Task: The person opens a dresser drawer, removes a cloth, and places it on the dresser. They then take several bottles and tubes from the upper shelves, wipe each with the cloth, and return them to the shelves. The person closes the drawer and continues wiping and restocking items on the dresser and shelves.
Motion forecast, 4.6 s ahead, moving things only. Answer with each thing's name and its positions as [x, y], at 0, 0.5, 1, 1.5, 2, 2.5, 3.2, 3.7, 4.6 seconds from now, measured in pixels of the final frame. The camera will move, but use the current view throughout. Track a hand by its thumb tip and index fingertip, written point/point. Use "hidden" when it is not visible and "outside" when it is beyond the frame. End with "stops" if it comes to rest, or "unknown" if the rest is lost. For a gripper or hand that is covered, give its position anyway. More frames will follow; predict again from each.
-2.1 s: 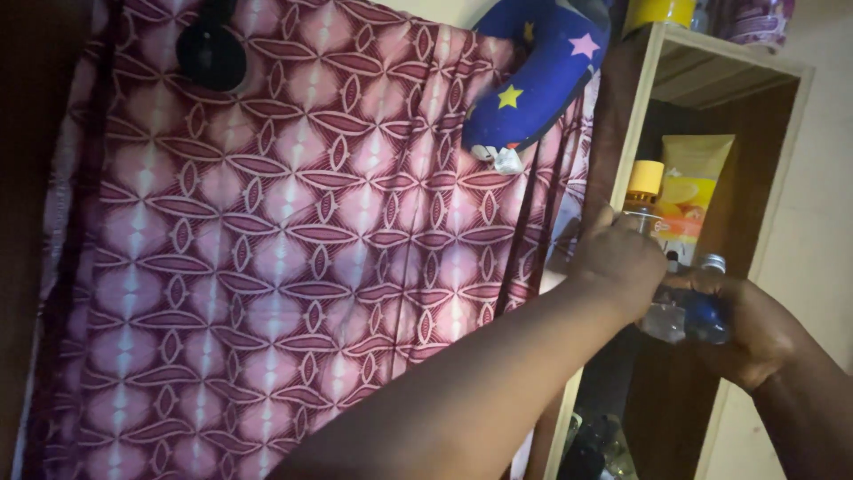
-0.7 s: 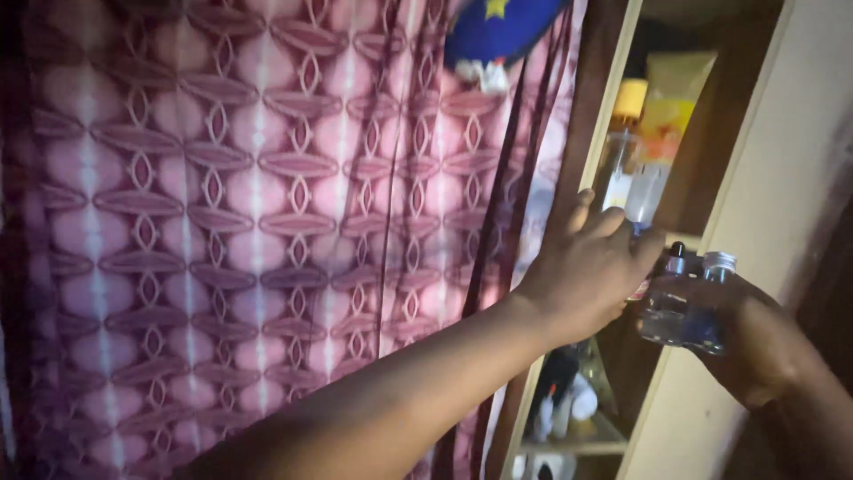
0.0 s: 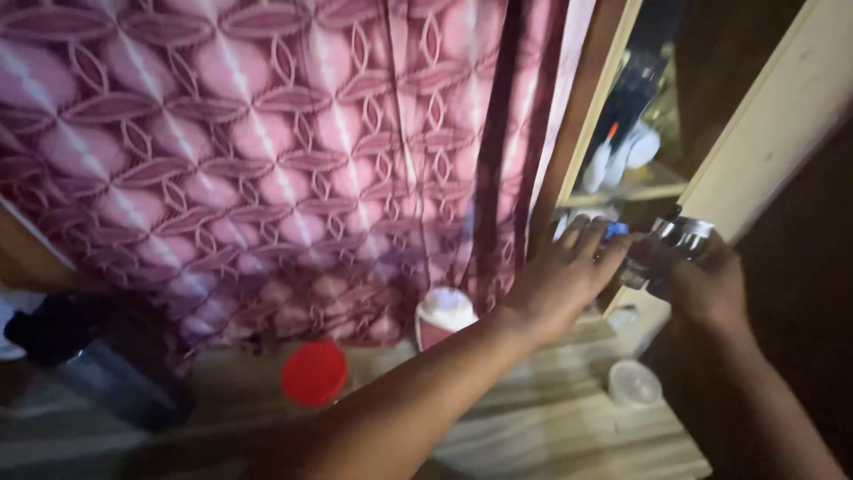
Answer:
pair of small glass bottles, clear and blue: [670, 253] [585, 370] [554, 390] [544, 397] [534, 406] [535, 409] [533, 406] [533, 406] hidden
small pink jar with blue label: [613, 236] [546, 353] [516, 379] [510, 384] [510, 390] [508, 392] [512, 392] [515, 392] hidden
round translucent plastic container: [634, 385] [634, 385] [634, 385] [634, 385] [634, 385] [634, 385] [606, 380] [564, 387] hidden
left hand: [590, 271]/[625, 232] [538, 381]/[548, 353] [509, 418]/[516, 382] [518, 403]/[507, 374] [513, 407]/[508, 382] [512, 406]/[507, 383] [513, 406]/[509, 386] [515, 404]/[512, 378] outside
right hand: [643, 246]/[654, 231] [560, 358]/[570, 361] [531, 380]/[545, 381] [530, 391]/[539, 380] [527, 408]/[549, 387] [527, 441]/[569, 402] [608, 405]/[604, 379] [563, 428]/[561, 386] outside

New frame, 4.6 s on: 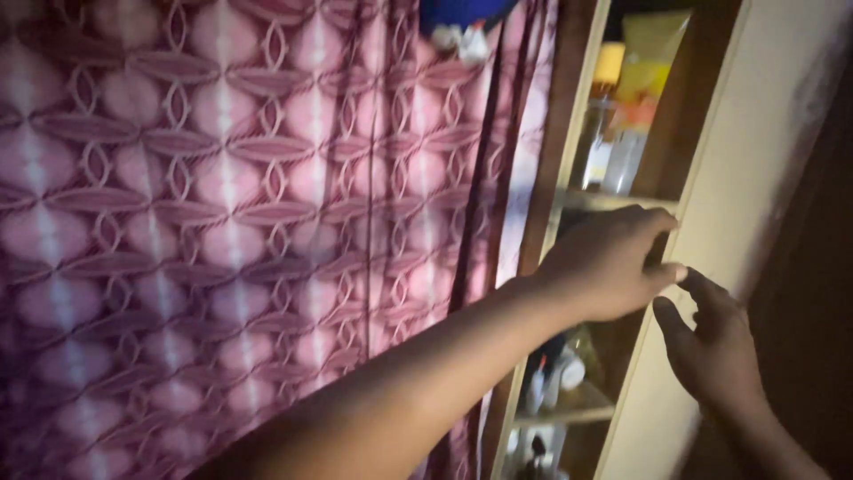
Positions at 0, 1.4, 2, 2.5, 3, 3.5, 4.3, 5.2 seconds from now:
amber bottle with yellow cap: [596, 123] [611, 110] [621, 113] [629, 111] [685, 63] [673, 62] [669, 66] [700, 253]
slim bottle with gold cap: hidden hidden hidden hidden hidden hidden [628, 182] [745, 282]
left hand: [679, 272]/[668, 223] [629, 127]/[573, 102] [652, 131]/[576, 115] [664, 147]/[591, 121] [705, 110]/[645, 74] [694, 106]/[625, 72] [689, 107]/[614, 81] [726, 297]/[691, 260]
right hand: [660, 301]/[676, 269] [621, 133]/[639, 143] [644, 129]/[639, 153] [654, 144]/[639, 155] [616, 160]/[622, 125] [585, 133]/[577, 109] [623, 131]/[622, 111] [727, 306]/[714, 288]

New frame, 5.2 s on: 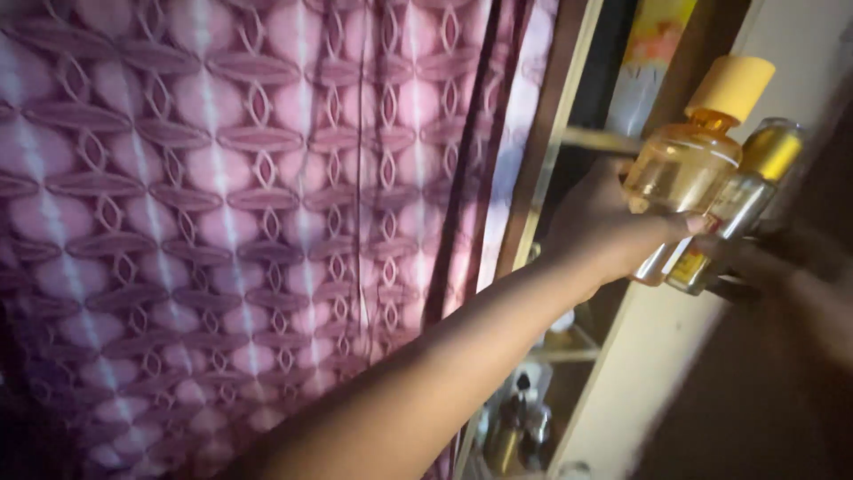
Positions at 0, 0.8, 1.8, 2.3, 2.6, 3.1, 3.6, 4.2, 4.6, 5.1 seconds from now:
amber bottle with yellow cap: [682, 173] outside outside outside outside outside outside stops
slim bottle with gold cap: [730, 211] outside outside outside outside outside stops
yellow lotion tube: [649, 47] [649, 47] [649, 47] [649, 47] [649, 47] [649, 47] [649, 47] [649, 47] [649, 47] [666, 5]
left hand: [706, 225]/[680, 189] outside outside outside outside outside outside/[526, 468] [722, 87]/[699, 54] [645, 67]/[618, 61] [606, 86]/[586, 66]
right hand: [711, 239]/[703, 223] outside outside outside outside outside outside/[556, 476] [696, 143]/[701, 112] [685, 61]/[701, 41] [636, 55]/[680, 50]

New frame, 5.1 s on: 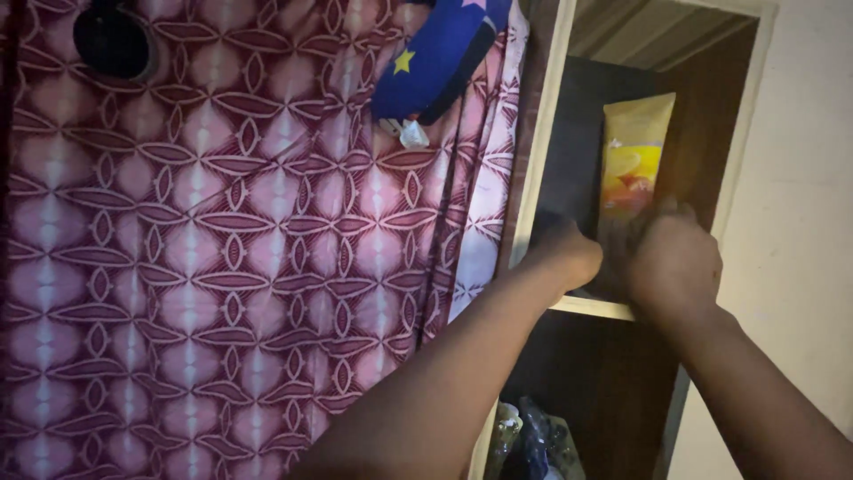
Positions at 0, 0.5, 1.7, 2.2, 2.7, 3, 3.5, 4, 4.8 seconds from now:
yellow lotion tube: [630, 180] [634, 177] [779, 187] [635, 440] outside outside outside outside outside
left hand: [587, 249]/[571, 227] [589, 252]/[574, 223] [635, 243]/[635, 237] outside/[600, 468] outside outside outside outside outside
right hand: [607, 224]/[659, 219] [598, 237]/[652, 226] [725, 240]/[731, 224] outside outside outside outside outside outside

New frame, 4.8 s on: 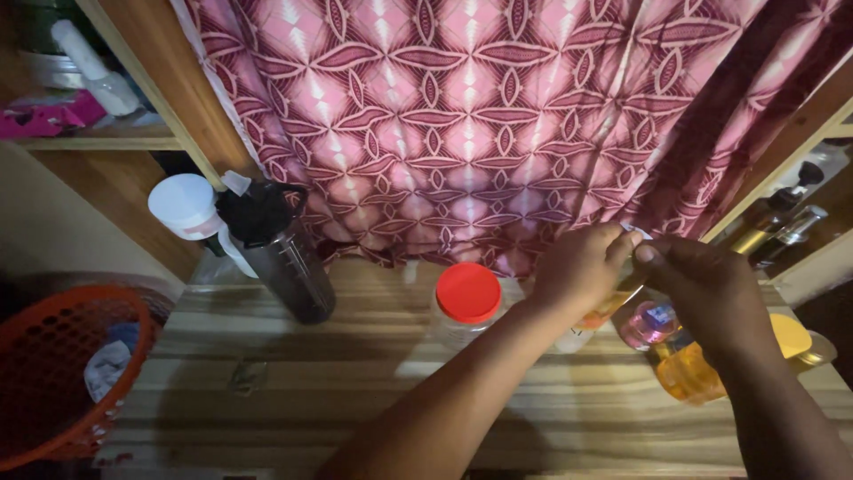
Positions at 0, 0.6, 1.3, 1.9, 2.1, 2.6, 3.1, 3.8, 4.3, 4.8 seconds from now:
left hand: [639, 236]/[628, 242] [638, 238]/[629, 240] [659, 228]/[634, 241] outside unknown
right hand: [644, 255]/[634, 248] [645, 256]/[636, 254] [666, 250]/[650, 245] outside outside unknown

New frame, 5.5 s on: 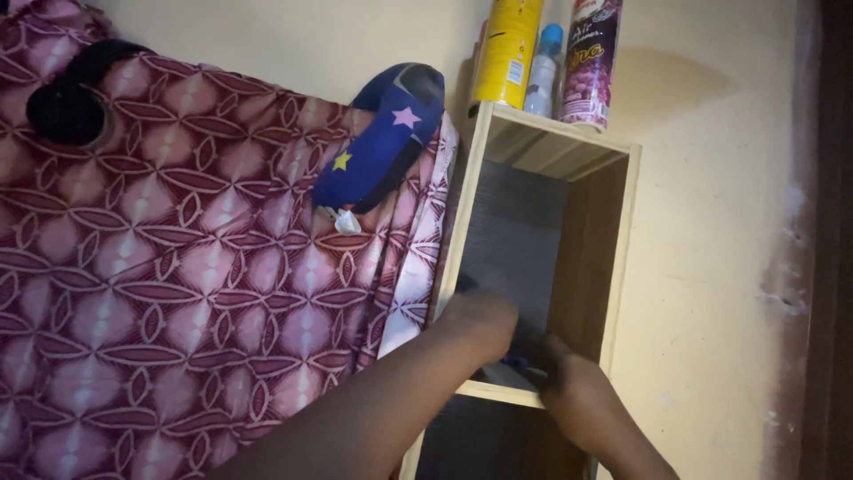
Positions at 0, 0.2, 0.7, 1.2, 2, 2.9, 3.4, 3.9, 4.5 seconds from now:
thin dark blue stick: [522, 365] [527, 364] [541, 361] [542, 407] hidden hidden hidden hidden hidden
left hand: [493, 340]/[493, 335] [488, 367]/[487, 360] [538, 348]/[517, 344] [534, 390]/[527, 391] outside unknown
right hand: [549, 380]/[532, 342] [557, 377]/[536, 335] [543, 359]/[543, 329] [552, 418]/[557, 412] outside unknown

